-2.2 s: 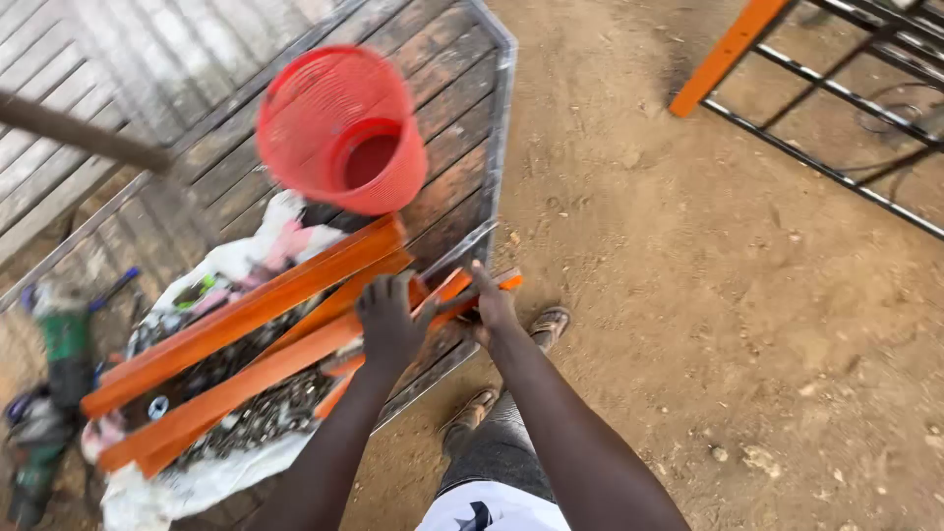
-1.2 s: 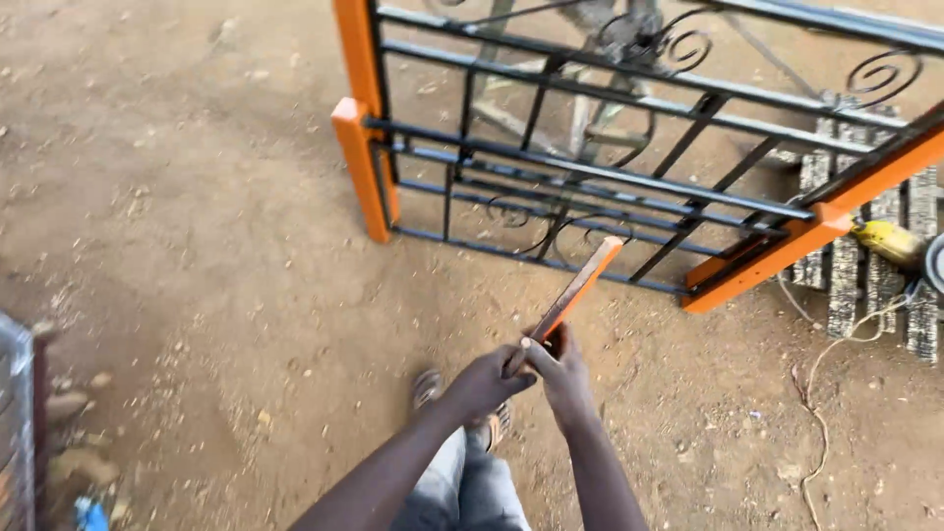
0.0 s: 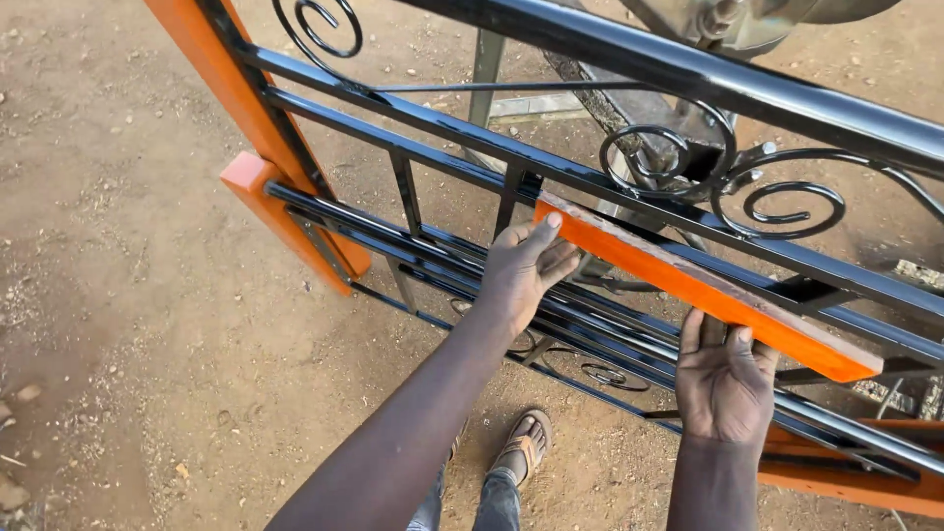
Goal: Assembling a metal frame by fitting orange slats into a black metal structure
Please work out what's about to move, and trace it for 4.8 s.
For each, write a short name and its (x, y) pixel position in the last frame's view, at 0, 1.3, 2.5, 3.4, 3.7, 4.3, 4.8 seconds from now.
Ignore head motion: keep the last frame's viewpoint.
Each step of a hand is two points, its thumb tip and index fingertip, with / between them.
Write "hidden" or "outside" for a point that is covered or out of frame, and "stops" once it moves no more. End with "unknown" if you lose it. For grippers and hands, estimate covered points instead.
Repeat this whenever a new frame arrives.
short orange wooden slat: (705, 288) (669, 243) (656, 243) (682, 255) (655, 272) (711, 279) (709, 266)
left hand: (554, 223)/(547, 220) (580, 188)/(555, 213) (563, 200)/(543, 207) (560, 222)/(559, 214) (542, 267)/(557, 225) (587, 216)/(588, 225) (584, 197)/(579, 231)
right hand: (736, 328)/(772, 310) (791, 294)/(813, 311) (766, 302)/(823, 301) (795, 316)/(871, 303) (796, 332)/(794, 315) (822, 341)/(847, 327) (811, 320)/(838, 313)

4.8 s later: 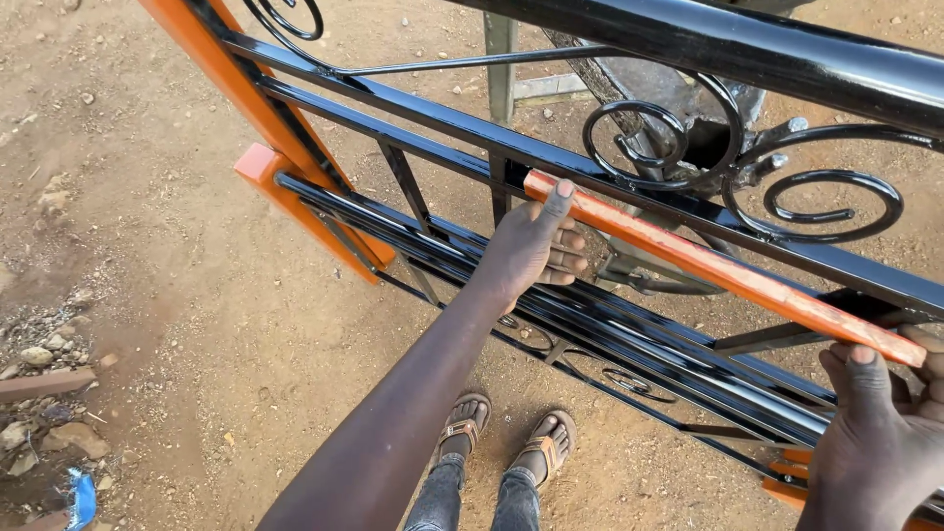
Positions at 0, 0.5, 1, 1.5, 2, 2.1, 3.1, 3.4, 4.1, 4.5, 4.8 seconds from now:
short orange wooden slat: (723, 270) (714, 259) (697, 250) (678, 238) (679, 239) (684, 244) (659, 228) (680, 233) (666, 243) (747, 247) (757, 325)
left hand: (562, 186)/(572, 225) (552, 194)/(534, 217) (544, 179)/(519, 206) (554, 177)/(477, 148) (540, 195)/(486, 189) (540, 199)/(484, 189) (493, 176)/(472, 194) (527, 172)/(540, 206) (521, 198)/(529, 200) (702, 282)/(684, 250) (636, 292)/(597, 333)
right hand: (860, 341)/(900, 335) (853, 329)/(909, 338) (824, 312)/(877, 340) (818, 307)/(925, 323) (811, 294)/(888, 346) (815, 298)/(895, 343) (662, 263)/(691, 254) (812, 284)/(826, 320) (785, 323)/(900, 308) (658, 332)/(724, 293) (794, 339)/(769, 334)

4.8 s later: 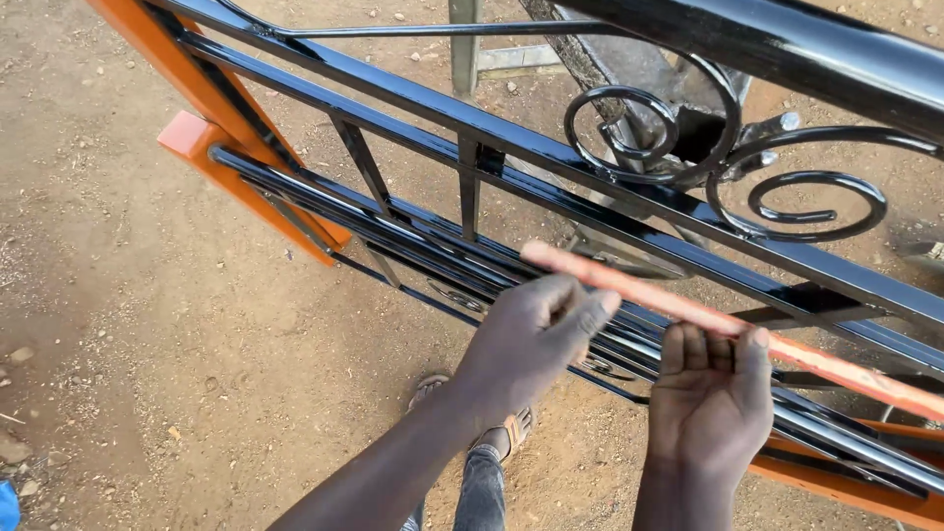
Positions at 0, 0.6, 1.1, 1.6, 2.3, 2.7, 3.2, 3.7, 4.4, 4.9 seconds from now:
short orange wooden slat: (733, 330) (677, 254) (680, 245) (641, 233) (644, 232) (641, 232) (626, 223) (643, 228) (674, 252) (668, 244)
left hand: (616, 300)/(574, 342) (498, 164)/(498, 187) (492, 161)/(497, 186) (496, 171)/(452, 160) (504, 172)/(458, 111) (509, 181)/(462, 106) (500, 191)/(436, 161) (509, 191)/(440, 149) (508, 203)/(457, 186) (497, 204)/(462, 178)
right hand: (761, 338)/(739, 333) (698, 260)/(682, 265) (800, 278)/(778, 289) (773, 312)/(884, 322) (772, 320)/(847, 338) (769, 318)/(848, 334) (772, 315)/(834, 333) (817, 331)/(845, 342) (787, 329)/(848, 335) (844, 316)/(836, 309)

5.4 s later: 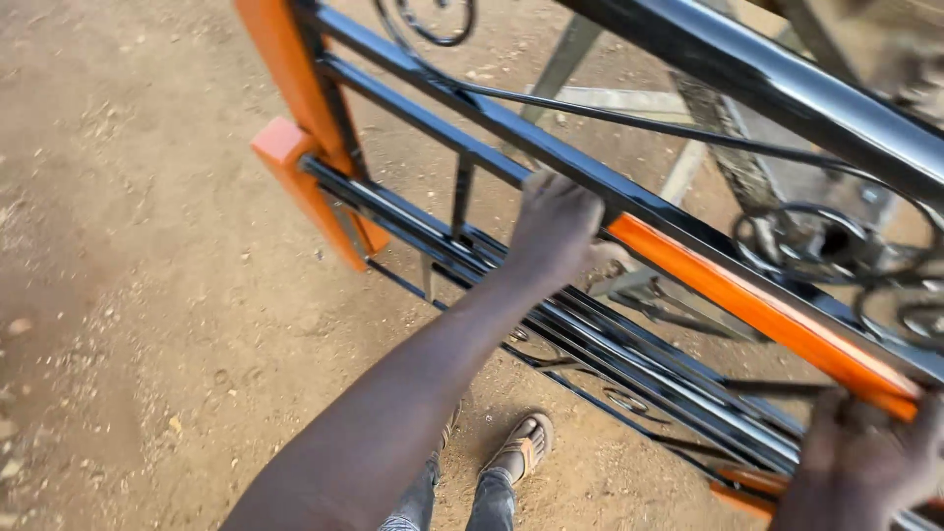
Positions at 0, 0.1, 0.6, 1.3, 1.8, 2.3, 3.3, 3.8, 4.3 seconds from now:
short orange wooden slat: (761, 317) (756, 316) (775, 333) (772, 317) (754, 315) (801, 399) outside outside outside
left hand: (627, 267)/(588, 232) (625, 267)/(583, 236) (620, 262)/(580, 224) (588, 247)/(577, 197) (597, 244)/(578, 194) (625, 265)/(574, 222) outside outside outside
right hand: (928, 389)/(902, 381) outside/(889, 413) (903, 401)/(833, 388) (908, 381)/(854, 381) (889, 372)/(844, 376) (914, 486)/(870, 456) outside unknown

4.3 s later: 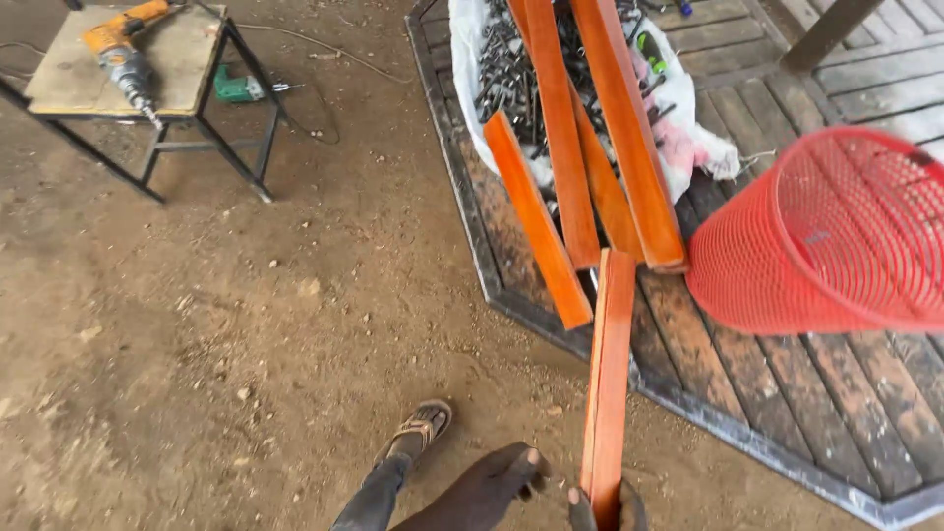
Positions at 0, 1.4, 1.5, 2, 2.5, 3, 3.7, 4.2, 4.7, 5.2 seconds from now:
short orange wooden slat: (608, 386) (608, 159) (608, 159) hidden hidden hidden hidden hidden hidden hidden
orange wooden slat with angled ends: (537, 218) (564, 326) (588, 412) outside outside outside outside outside outside outside
left hand: (531, 454)/(546, 472) (581, 293)/(574, 289) (610, 380)/(596, 384) outside outside outside outside outside outside outside
right hand: (575, 492)/(608, 481) (570, 431)/(579, 424) (592, 530)/(604, 525) outside outside outside outside outside outside outside

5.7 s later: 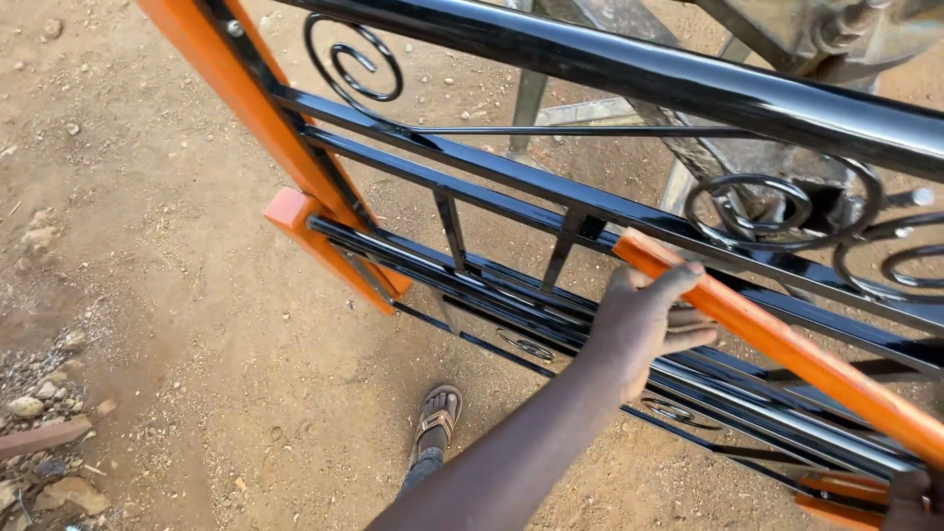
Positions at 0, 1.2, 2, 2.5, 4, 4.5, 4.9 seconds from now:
orange wooden slat with angled ends: (789, 351) (797, 304) (785, 300) outside (838, 367) (810, 331) (803, 314)
left hand: (696, 268)/(669, 276) (616, 236)/(551, 220) (626, 229)/(576, 205) (659, 280)/(618, 254) (636, 281)/(610, 259) (606, 247)/(558, 208) (614, 239)/(573, 229)
right hand: (925, 465)/(926, 466) outside outside outside outside/(901, 405) (928, 361)/(873, 356) (903, 325)/(854, 340)

